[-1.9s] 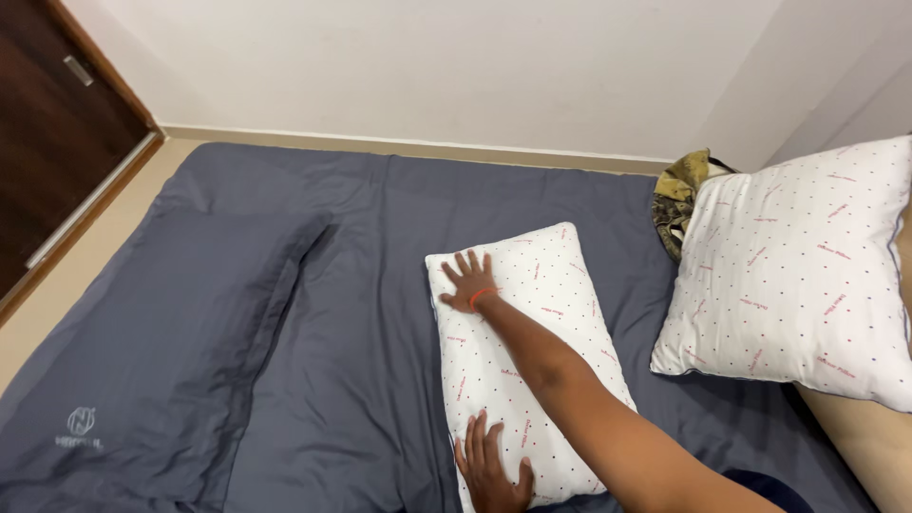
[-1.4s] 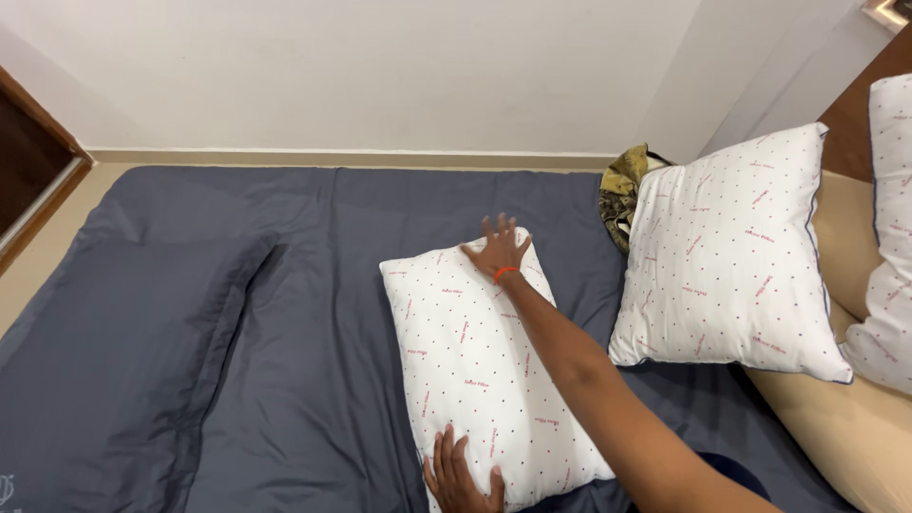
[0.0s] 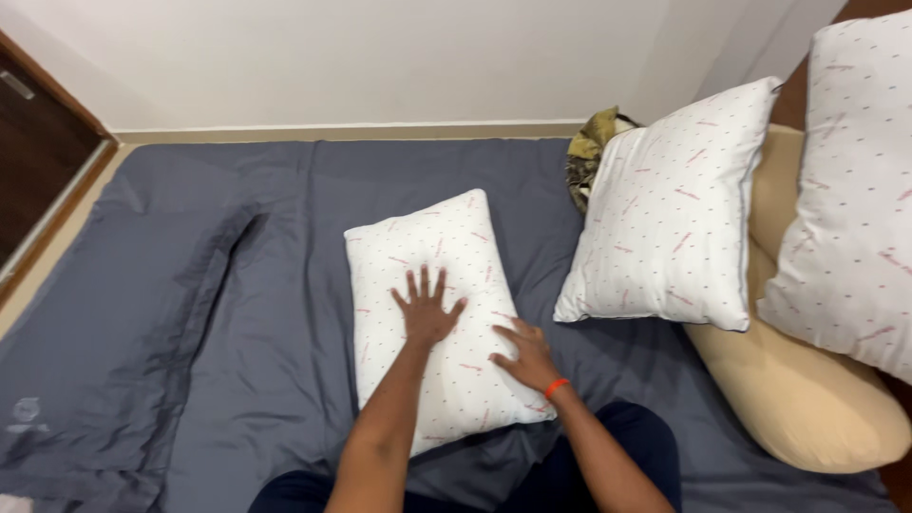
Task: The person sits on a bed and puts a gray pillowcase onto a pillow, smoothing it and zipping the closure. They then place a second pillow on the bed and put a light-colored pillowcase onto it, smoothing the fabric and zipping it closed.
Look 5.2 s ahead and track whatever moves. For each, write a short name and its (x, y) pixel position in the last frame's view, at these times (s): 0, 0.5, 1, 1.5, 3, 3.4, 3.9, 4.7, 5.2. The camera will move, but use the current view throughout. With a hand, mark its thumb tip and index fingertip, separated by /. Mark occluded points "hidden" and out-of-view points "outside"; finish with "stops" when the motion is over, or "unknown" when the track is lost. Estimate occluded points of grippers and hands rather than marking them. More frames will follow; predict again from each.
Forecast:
white dotted rectangular pillow: (439, 321) (435, 328) (432, 345) (424, 364) (439, 358) (434, 357) (451, 340) stops
light mauve pillowcase: (14, 504) (14, 504) (14, 504) (14, 504) outside (133, 449) (524, 394) (456, 334) (470, 321)
left hand: (467, 300)/(443, 267) (442, 382)/(423, 348) (435, 419)/(406, 387) (405, 446)/(380, 416) outside (343, 446)/(341, 431) (428, 427)/(409, 384) (355, 359)/(314, 341) (478, 401)/(465, 426)
right hand: (491, 362)/(494, 331) (460, 387)/(472, 335) (465, 408)/(485, 353) (471, 406)/(494, 352) (475, 407)/(498, 356) (474, 406)/(496, 354) (479, 402)/(491, 373) (461, 432)/(453, 414) (542, 358)/(575, 350)

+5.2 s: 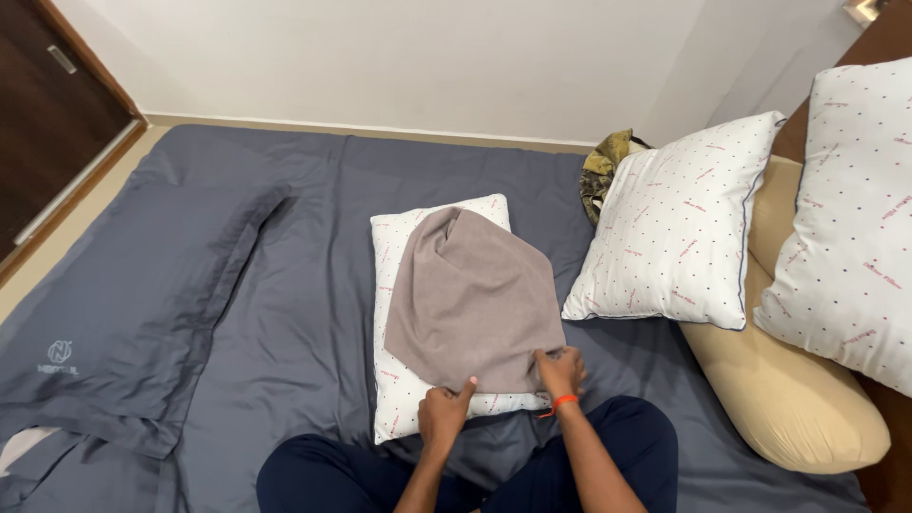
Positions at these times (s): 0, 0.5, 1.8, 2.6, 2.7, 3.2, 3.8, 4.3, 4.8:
light mauve pillowcase: (473, 302) (441, 272) (403, 316) (411, 323) (420, 317) (415, 333) (419, 338) (446, 451) (434, 287)
left hand: (473, 383)/(458, 405) (344, 238)/(345, 230) (471, 400)/(471, 391) (376, 394)/(370, 387) (363, 399)/(356, 391) (394, 411)/(377, 395) (398, 419)/(391, 419) outside (288, 134)/(292, 120)
right hand: (535, 351)/(567, 347) (530, 345)/(545, 343) (497, 376)/(495, 351) (531, 351)/(509, 348) (541, 349)/(510, 344) (515, 339)/(508, 329) (532, 378)/(520, 356) (621, 483)/(600, 501) (564, 128)/(545, 123)

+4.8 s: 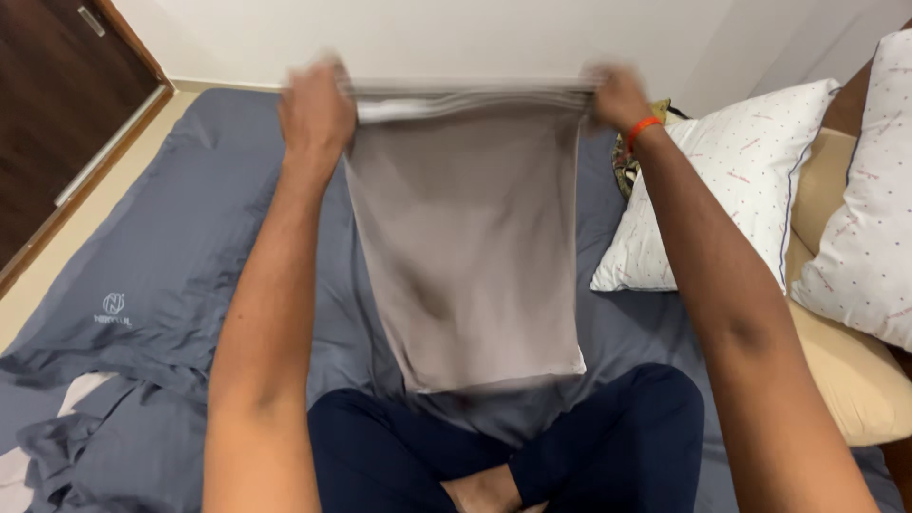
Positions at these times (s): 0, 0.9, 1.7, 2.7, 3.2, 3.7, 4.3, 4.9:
white dotted rectangular pillow: (482, 269) (482, 269) (498, 359) (494, 406) stops
light mauve pillowcase: (470, 239) (466, 167) (465, 207) (475, 319) (472, 329) (464, 212) (438, 152) (437, 222)
left hand: (331, 83)/(334, 69) (404, 248)/(405, 224) (417, 292)/(410, 307) (424, 443)/(418, 453) (389, 434)/(377, 420) (366, 165)/(378, 157) (379, 266)/(360, 244) (385, 296)/(394, 296)
right hand: (602, 87)/(582, 83) (537, 238)/(539, 216) (552, 275)/(547, 285) (576, 417)/(585, 422) (576, 412)/(591, 397) (562, 133)/(548, 118) (544, 236)/(545, 205) (537, 268)/(527, 266)

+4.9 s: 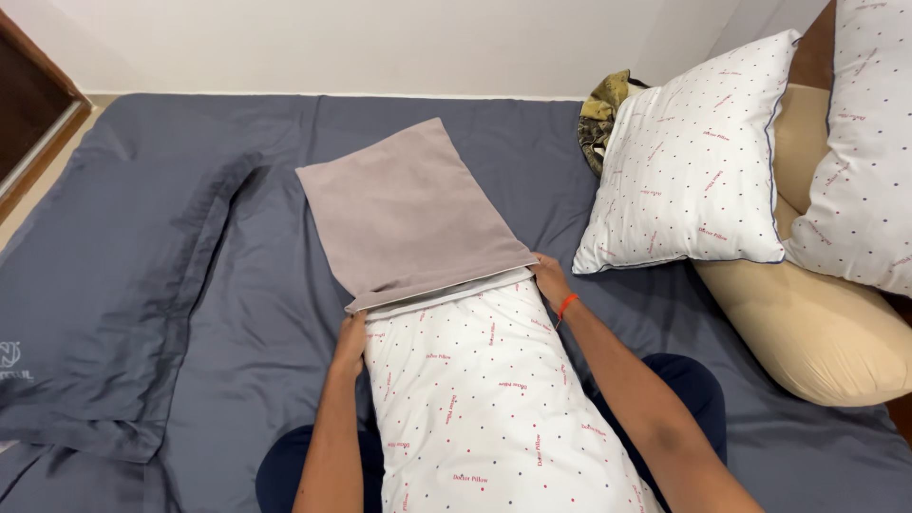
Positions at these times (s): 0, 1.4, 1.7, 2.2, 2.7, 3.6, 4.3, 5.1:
white dotted rectangular pillow: (487, 406) (490, 397) (490, 390) (491, 388) (500, 397) (490, 406) (491, 412) (499, 406)
left hand: (364, 306)/(374, 305) (377, 305)/(388, 305) (366, 302)/(380, 299) (371, 306)/(384, 306) (498, 278)/(490, 256) (533, 305)/(533, 294) (523, 290)/(499, 282) (426, 279)/(426, 265)
right hand: (525, 260)/(513, 258) (528, 265)/(514, 272) (540, 260)/(530, 266) (540, 256)/(536, 261) (537, 264)/(535, 269) (531, 264)/(530, 265) (544, 303)/(541, 295) (535, 300)/(537, 291)

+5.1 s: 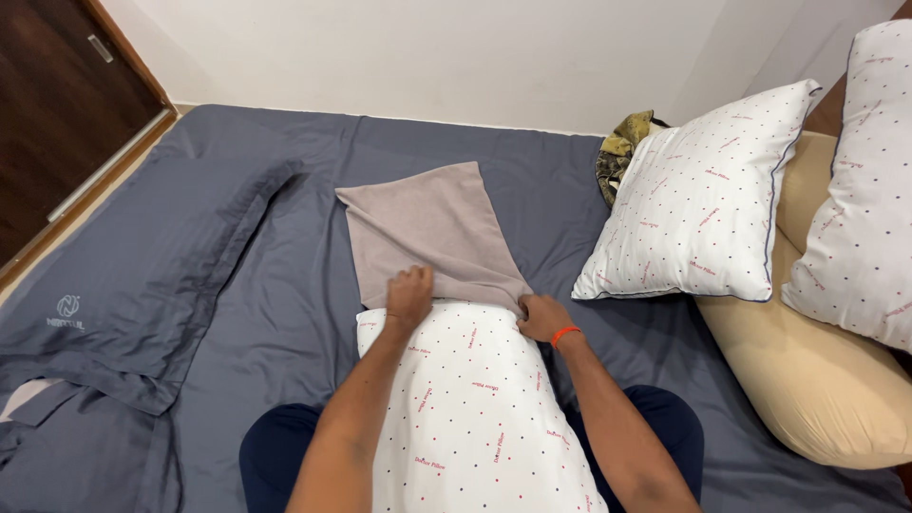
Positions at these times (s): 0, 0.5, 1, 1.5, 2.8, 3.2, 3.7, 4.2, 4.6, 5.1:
white dotted rectangular pillow: (473, 420) (464, 416) (470, 421) (460, 416) (464, 418) (461, 419) (463, 424) (472, 430) (474, 442) (469, 439)
light mauve pillowcase: (428, 239) (426, 236) (426, 238) (426, 241) (423, 248) (419, 247) (421, 243) (418, 249) stops
left hand: (421, 290)/(423, 276) (510, 288)/(512, 272) (431, 278)/(434, 242) (381, 302)/(336, 267) (386, 306)/(385, 301) (378, 306)/(386, 301) (389, 308)/(392, 306) (377, 323)/(376, 321) (372, 342)/(363, 344) (383, 333)/(382, 328)
right hand: (522, 322)/(526, 314) (512, 295)/(515, 292) (512, 301)/(512, 304) (500, 309)/(502, 311) (378, 347)/(381, 328) (386, 326)/(387, 308) (379, 360)/(392, 317) (373, 397)/(396, 330) (382, 374)/(387, 343) (394, 343)/(397, 346)

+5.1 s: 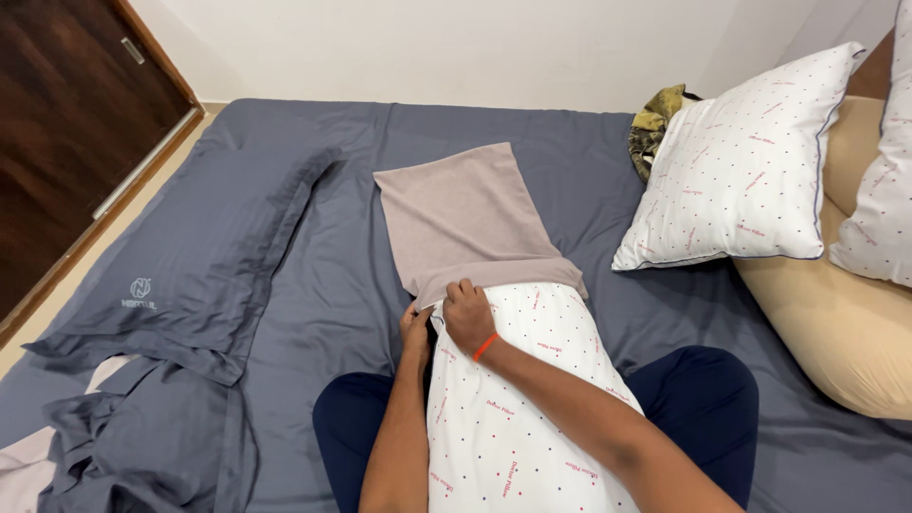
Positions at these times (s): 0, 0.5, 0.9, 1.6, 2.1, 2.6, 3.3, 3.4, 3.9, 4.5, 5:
white dotted rectangular pillow: (522, 396) (523, 389) (537, 388) (536, 385) (537, 391) (531, 383) (521, 390) stops
left hand: (433, 301)/(431, 297) (444, 308)/(437, 303) (433, 314)/(419, 300) (502, 289)/(501, 288) (529, 292)/(533, 281) (554, 264)/(554, 264) (521, 289)/(527, 282) (489, 290)/(495, 280) (415, 337)/(405, 325) (435, 320)/(421, 302) (446, 318)/(434, 304)
right hand: (450, 307)/(452, 310) (447, 302)/(451, 302) (511, 348)/(530, 302) (538, 343)/(539, 298) (556, 311)/(573, 291) (565, 324)/(559, 280) (565, 304)/(557, 292) (573, 299)/(564, 293) (557, 296)/(554, 275) (555, 283)/(555, 260) (548, 283)/(551, 281)

